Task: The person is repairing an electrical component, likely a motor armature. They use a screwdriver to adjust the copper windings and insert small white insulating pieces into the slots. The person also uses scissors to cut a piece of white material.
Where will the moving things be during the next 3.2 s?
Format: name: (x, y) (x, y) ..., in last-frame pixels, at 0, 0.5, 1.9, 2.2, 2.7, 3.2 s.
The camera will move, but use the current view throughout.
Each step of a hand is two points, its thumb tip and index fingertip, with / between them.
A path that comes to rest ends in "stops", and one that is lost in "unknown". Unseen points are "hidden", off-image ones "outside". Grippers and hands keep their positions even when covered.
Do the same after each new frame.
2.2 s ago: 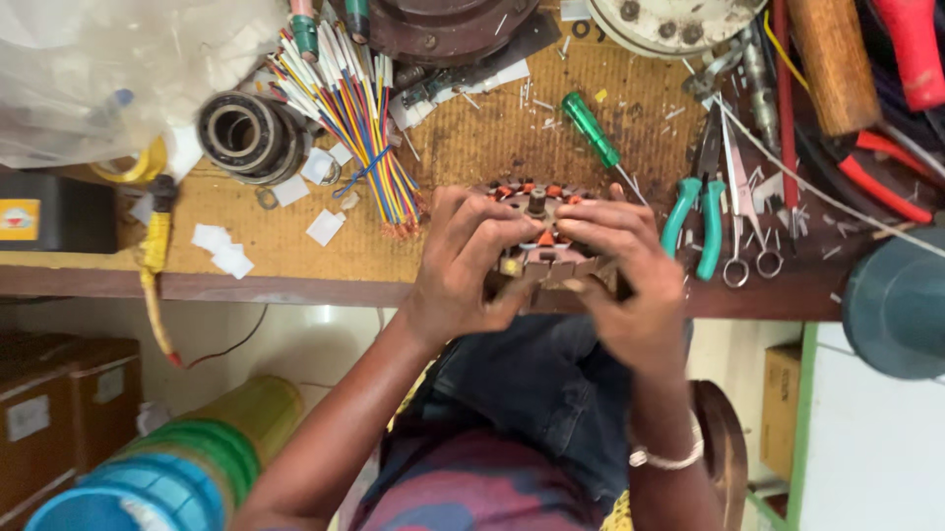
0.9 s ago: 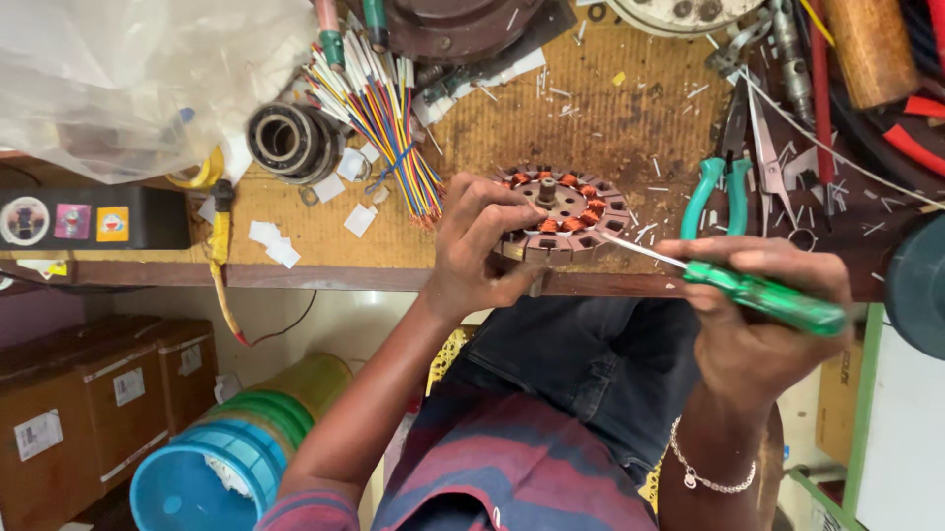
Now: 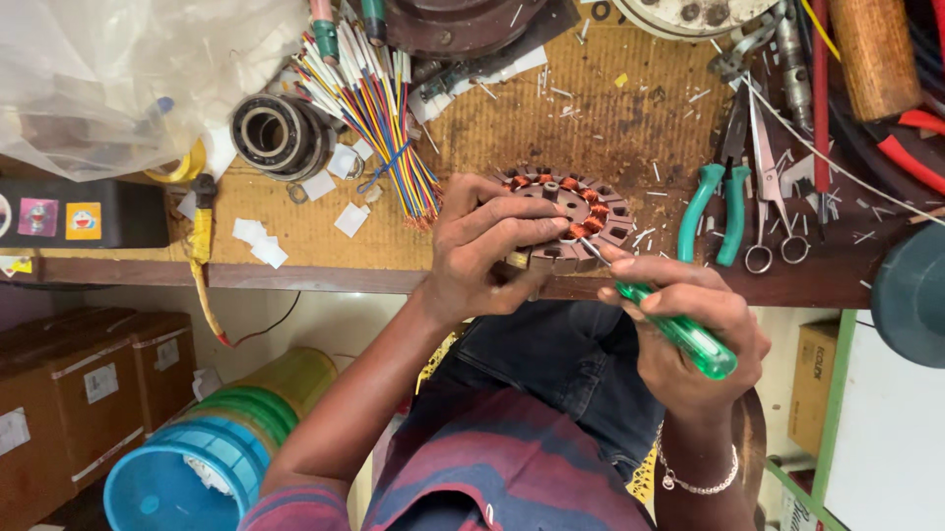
copper-wound motor armature with shaft: (558, 215) (556, 219) (552, 218) (557, 216) (566, 211) (569, 242)
green-handled screwdriver: (664, 314) (697, 285) (604, 291) (599, 307) (781, 311) (689, 387)
left hand: (546, 260)/(557, 225) (556, 268)/(558, 227) (556, 263)/(561, 229) (552, 255)/(552, 221) (534, 258)/(555, 222) (538, 278)/(544, 244)
right hand: (623, 288)/(657, 285) (660, 265)/(704, 265) (581, 264)/(594, 264) (569, 263)/(576, 272) (761, 322)/(806, 294) (677, 389)/(719, 341)

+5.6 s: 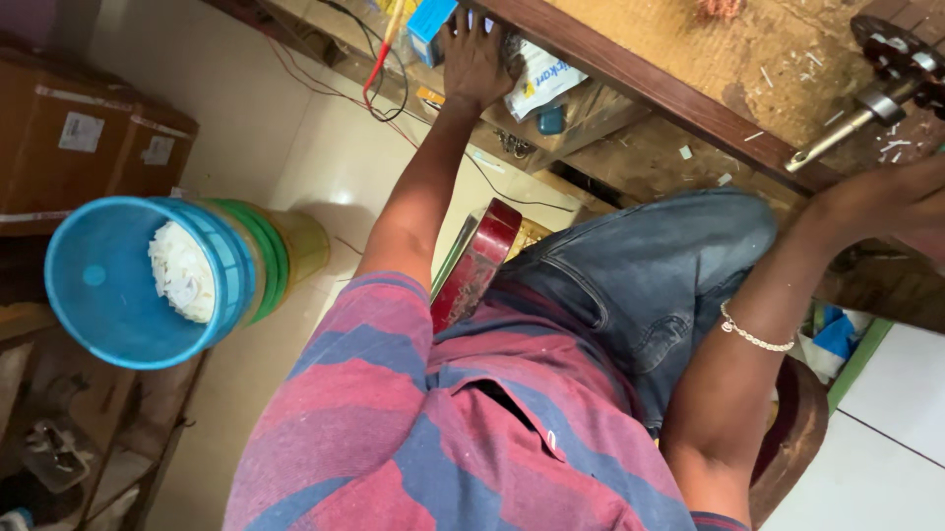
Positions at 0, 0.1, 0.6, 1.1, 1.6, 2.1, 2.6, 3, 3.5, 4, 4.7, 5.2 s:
copper-wound motor armature with shaft: (904, 66) (904, 66) (904, 66) (854, 50) (849, 50) (831, 57) (826, 60) (831, 58) (797, 88) (784, 112) (787, 118) (798, 112)
left hand: (520, 57)/(504, 7) (522, 58)/(506, 9) (566, 150)/(585, 129) (876, 66)/outside (887, 58)/outside (891, 58)/outside (885, 55)/outside (882, 58)/outside (819, 86)/(896, 12) (809, 96)/(901, 8) (817, 99)/(905, 22) (828, 85)/(906, 17)

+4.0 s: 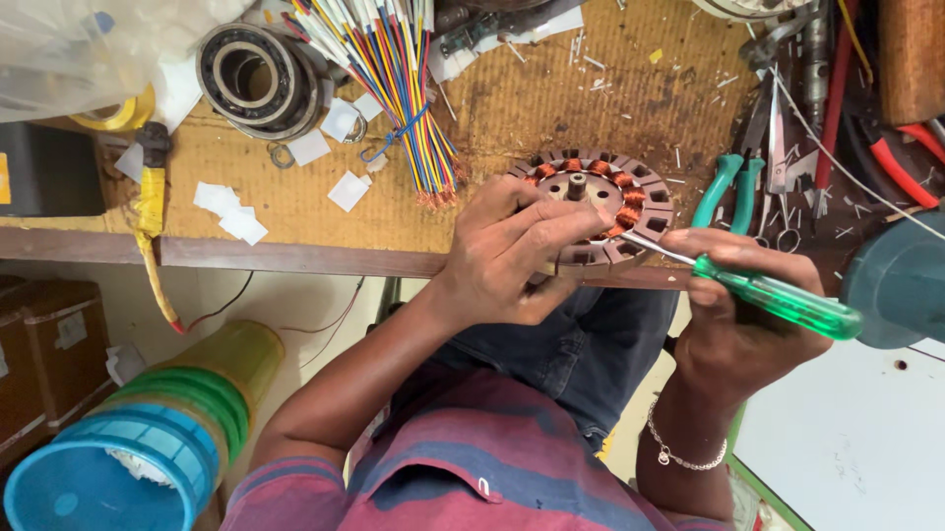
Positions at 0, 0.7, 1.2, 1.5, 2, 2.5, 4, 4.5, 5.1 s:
copper-wound motor armature with shaft: (585, 211) (592, 211) (597, 208) (629, 211) (627, 214) (624, 217) (609, 114) (605, 124) (602, 126)
green-handled screwdriver: (741, 283) (700, 291) (738, 262) (819, 330) (848, 329) (748, 302) (786, 277) (741, 248) (694, 176)
left hand: (573, 263)/(600, 212) (580, 266)/(612, 217) (581, 263)/(607, 221) (603, 261)/(611, 214) (631, 281)/(627, 211) (629, 273)/(636, 207) (623, 169)/(641, 98) (625, 164)/(637, 87) (609, 180)/(629, 102)
right hand: (702, 271)/(727, 251) (644, 263)/(684, 251) (683, 258)/(713, 242) (778, 329)/(806, 296) (825, 339)/(854, 302) (699, 284)/(740, 265) (795, 340)/(831, 247) (706, 239)/(730, 204) (696, 194)/(699, 166)

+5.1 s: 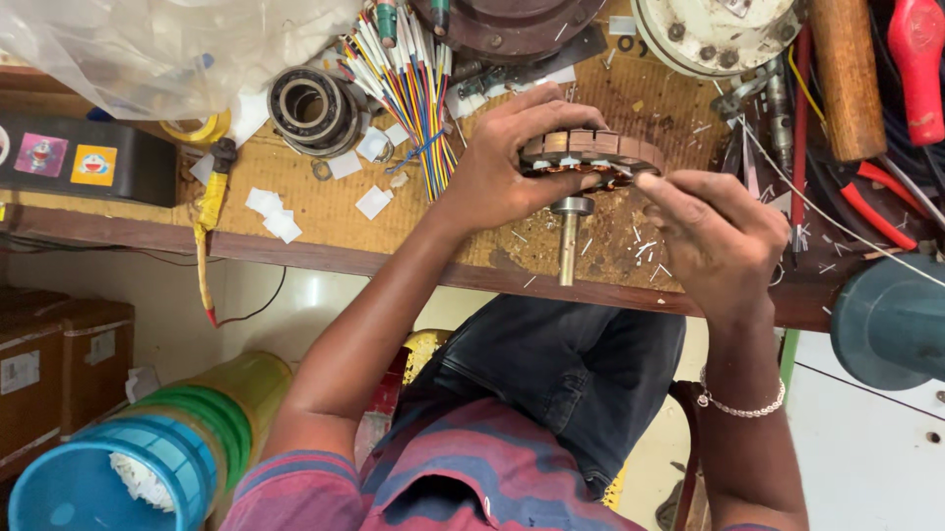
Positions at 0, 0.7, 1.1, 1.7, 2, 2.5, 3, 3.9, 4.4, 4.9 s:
copper-wound motor armature with shaft: (588, 156) (586, 156) (580, 161) (579, 139) (584, 144) (571, 162) (567, 161) (566, 144) (573, 155) (603, 176)
green-handled screwdriver: (650, 183) (676, 186) (677, 186) (679, 185) (680, 185) (632, 191) (621, 188) (613, 182) (648, 164) (678, 149)
left hand: (582, 184)/(594, 119) (579, 181)/(590, 125) (574, 182)/(580, 127) (575, 175)/(586, 113) (581, 179)/(587, 120) (578, 185)/(589, 133) (577, 187)/(590, 135) (574, 192)/(587, 138) (579, 214)/(594, 162) (582, 240)/(607, 200)
right hand: (654, 201)/(651, 172) (658, 200)/(634, 171) (632, 185)/(614, 168) (648, 200)/(621, 175) (649, 191)/(623, 172) (645, 209)/(648, 191) (636, 212)/(646, 187) (630, 220)/(627, 198) (656, 258)/(636, 231) (681, 188)/(689, 153)

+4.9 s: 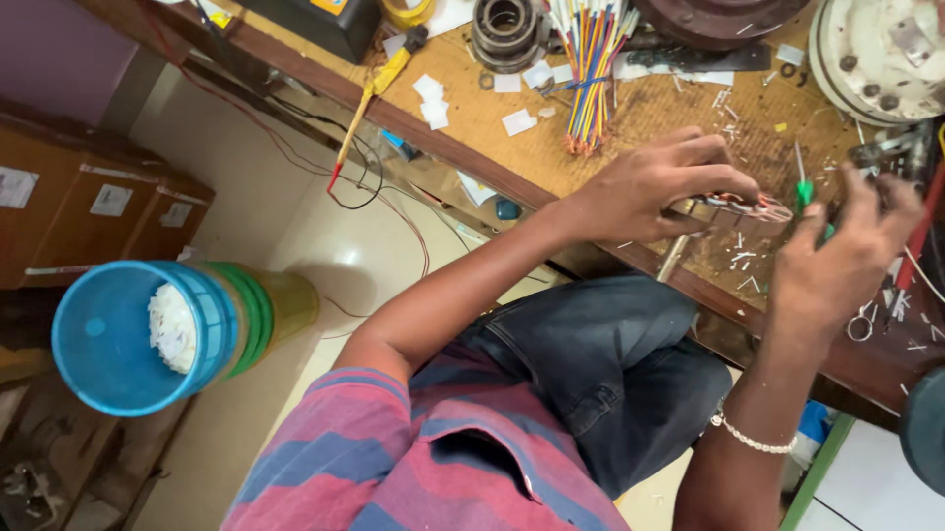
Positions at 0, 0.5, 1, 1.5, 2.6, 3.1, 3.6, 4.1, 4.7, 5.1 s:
steel scissors: (871, 295) (871, 295) (871, 295) (871, 295) (871, 295) (871, 295) (836, 336) (729, 443) (774, 474) (780, 448)
small white insulating paper piece: hidden hidden hidden hidden hidden hidden (636, 317) (694, 395) (716, 412) (724, 405)
left hand: (707, 232)/(760, 187) (675, 239)/(710, 160) (584, 329)/(594, 327) (601, 259)/(597, 250) (619, 306)/(646, 303) (626, 312)/(636, 304) (626, 323)/(636, 316) (678, 390)/(699, 385) (705, 418)/(719, 398) (724, 408)/(765, 412)
right hand: (818, 217)/(842, 181) (747, 349)/(743, 334) (771, 515)/(767, 504) (769, 503)/(769, 488) (759, 460)/(762, 446) (916, 391)/(940, 381) (835, 414)/(896, 399) (688, 411)/(724, 395) (716, 416)/(748, 423) (728, 407)/(768, 422)

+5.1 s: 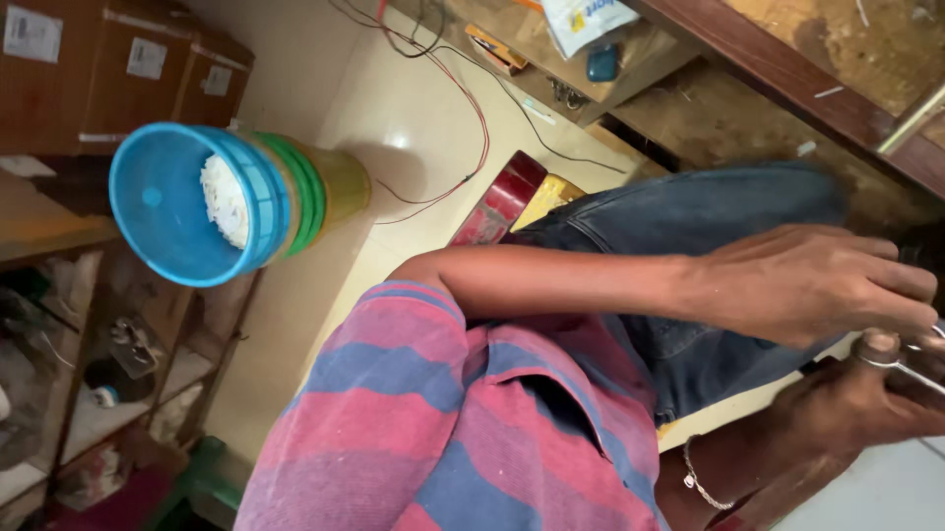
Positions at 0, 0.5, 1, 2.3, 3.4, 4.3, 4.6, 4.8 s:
steel scissors: (918, 375) outside outside outside outside outside outside outside
small white insulating paper piece: (864, 320) (884, 311) (905, 300) outside outside outside outside outside
left hand: (874, 323)/outside (883, 328)/outside (913, 331)/(927, 288) outside outside outside outside outside
right hand: (876, 322)/(932, 344) (930, 324)/outside (930, 297)/outside (783, 318)/(819, 296) (792, 314)/(835, 268) outside outside outside

